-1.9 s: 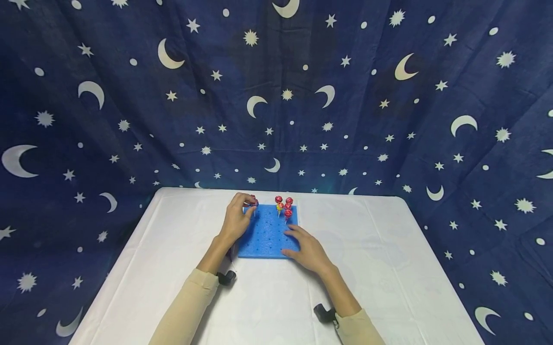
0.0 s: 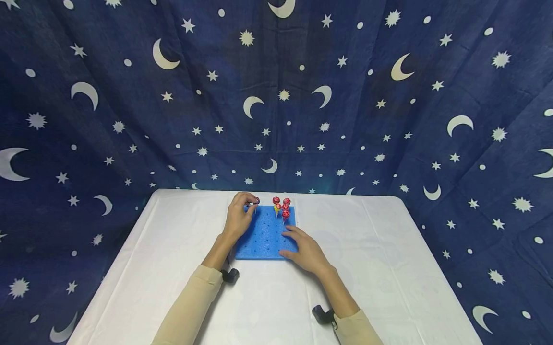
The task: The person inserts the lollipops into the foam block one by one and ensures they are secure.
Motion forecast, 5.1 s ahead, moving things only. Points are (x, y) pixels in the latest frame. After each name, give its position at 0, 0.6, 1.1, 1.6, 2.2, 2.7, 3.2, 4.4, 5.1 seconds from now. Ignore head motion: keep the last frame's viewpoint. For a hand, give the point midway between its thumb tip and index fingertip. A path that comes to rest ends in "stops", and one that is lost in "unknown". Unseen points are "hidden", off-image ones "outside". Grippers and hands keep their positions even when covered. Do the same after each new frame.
left hand: (257, 204) (257, 204) (257, 208) (256, 208) (238, 212) (235, 225) (237, 231) stops

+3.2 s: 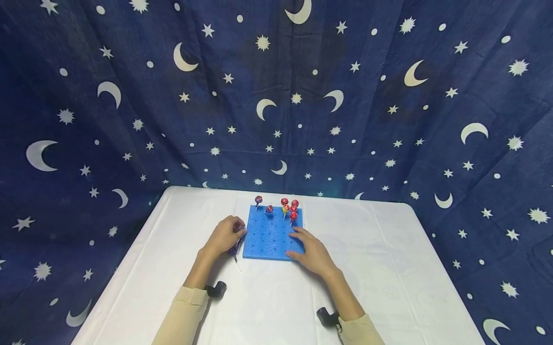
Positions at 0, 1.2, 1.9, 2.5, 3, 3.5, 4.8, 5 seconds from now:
purple-wrapped lollipop: (242, 230) (241, 231) (239, 228) (236, 221) (237, 218) (236, 214) (245, 210) (246, 210)
left hand: (245, 230) (243, 233) (242, 230) (238, 222) (238, 221) (237, 216) (246, 213) (247, 213)

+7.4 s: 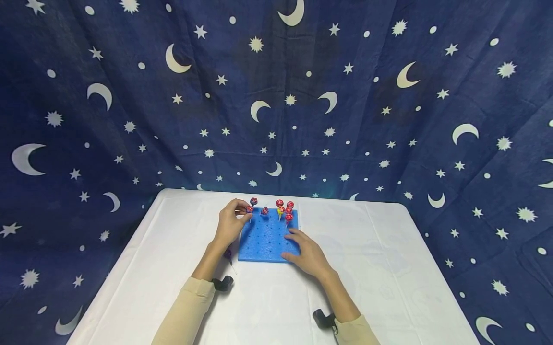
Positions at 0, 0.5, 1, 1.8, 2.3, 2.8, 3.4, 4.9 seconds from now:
dark red-wrapped lollipop: (228, 244) (228, 244) (228, 244) (228, 244) (228, 244) (228, 244) (227, 243) (230, 231)
left hand: (251, 212) (252, 212) (251, 215) (246, 218) (233, 228) (231, 240) (230, 244) (234, 233)

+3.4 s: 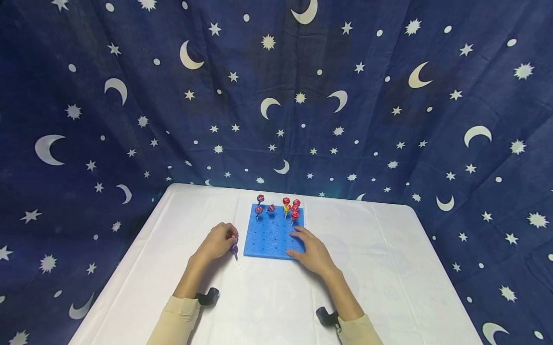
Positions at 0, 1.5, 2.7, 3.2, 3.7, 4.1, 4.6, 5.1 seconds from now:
dark red-wrapped lollipop: (234, 238) (238, 226) (245, 218) (248, 216) (252, 215) (255, 214) (260, 213) (262, 214)
left hand: (237, 239) (241, 229) (247, 220) (251, 218) (255, 216) (258, 214) (263, 213) (266, 214)

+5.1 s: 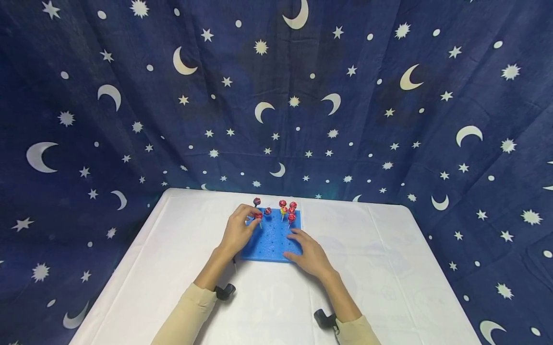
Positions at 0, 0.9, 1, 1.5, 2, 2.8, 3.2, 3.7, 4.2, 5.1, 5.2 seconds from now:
purple-wrapped lollipop: (233, 253) (233, 253) (233, 253) (233, 253) (233, 253) (233, 253) (233, 253) (233, 253) (233, 251) (233, 241) (233, 239)
left hand: (261, 217) (263, 219) (263, 220) (263, 221) (258, 219) (241, 233) (237, 239) (236, 247) (237, 254) (237, 245) (237, 242)

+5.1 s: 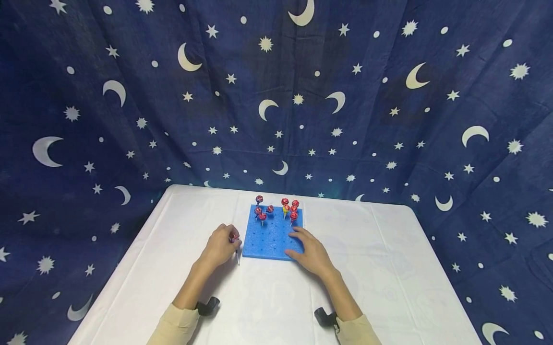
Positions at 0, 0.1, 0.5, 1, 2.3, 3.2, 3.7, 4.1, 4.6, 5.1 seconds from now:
purple-wrapped lollipop: (235, 239) (235, 237) (239, 229) (245, 222) (255, 220) (259, 221) stops
left hand: (239, 242) (240, 239) (244, 232) (250, 224) (259, 221) (264, 222) (266, 223) stops

